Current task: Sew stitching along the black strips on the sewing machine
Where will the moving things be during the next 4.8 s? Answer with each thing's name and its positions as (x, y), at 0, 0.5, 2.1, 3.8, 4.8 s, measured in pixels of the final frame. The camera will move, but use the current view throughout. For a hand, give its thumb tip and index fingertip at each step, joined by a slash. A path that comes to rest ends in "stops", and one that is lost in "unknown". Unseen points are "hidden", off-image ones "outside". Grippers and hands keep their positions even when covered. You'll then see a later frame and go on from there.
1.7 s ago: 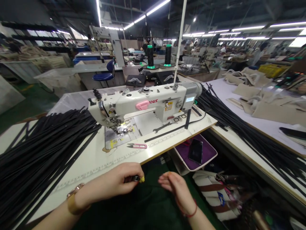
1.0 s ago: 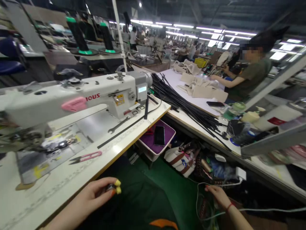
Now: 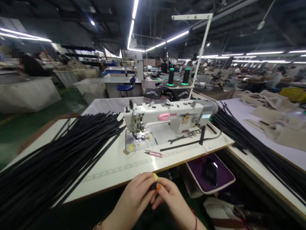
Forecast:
silver bobbin case: (154, 185) hidden (173, 144) hidden (158, 120)
left hand: (152, 190)/(158, 180) (148, 169)/(156, 164) (174, 98)/(174, 99) unknown
right hand: (155, 186)/(148, 184) (151, 165)/(147, 165) (172, 145)/(172, 141) (166, 102)/(166, 104) (170, 100)/(169, 102)

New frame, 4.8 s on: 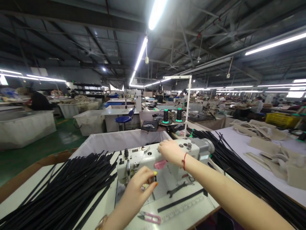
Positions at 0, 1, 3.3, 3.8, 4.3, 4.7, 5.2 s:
left hand: (156, 178)/(159, 174) (160, 156)/(160, 159) (156, 155)/(157, 156) stops

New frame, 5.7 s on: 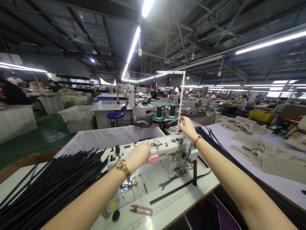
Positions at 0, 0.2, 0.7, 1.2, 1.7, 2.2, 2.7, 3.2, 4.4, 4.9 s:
pink thread snips: (142, 210) (142, 210) (142, 210) (153, 179) (164, 152) (161, 172) (123, 214) (126, 209) (123, 229) hidden
silver bobbin case: hidden hidden hidden hidden hidden (140, 182) (105, 217) (114, 211) (110, 228) outside
bobbin of black thread: (116, 216) (116, 216) (116, 216) (116, 216) (116, 216) (114, 215) (113, 213) (116, 213) (114, 227) outside
left hand: (149, 151)/(149, 153) (149, 151)/(149, 153) (149, 152)/(148, 153) (150, 151)/(148, 154) (153, 149)/(153, 150) (142, 183)/(143, 180) (109, 222)/(111, 217) (116, 217)/(119, 207) outside/(114, 216) outside
right hand: (179, 125)/(177, 120) (174, 125)/(175, 127) (165, 165)/(161, 161) (141, 210)/(139, 211) (165, 153)/(165, 150) (160, 174)/(158, 166) (118, 216)/(119, 224) (124, 209)/(126, 217) (119, 225)/outside outside

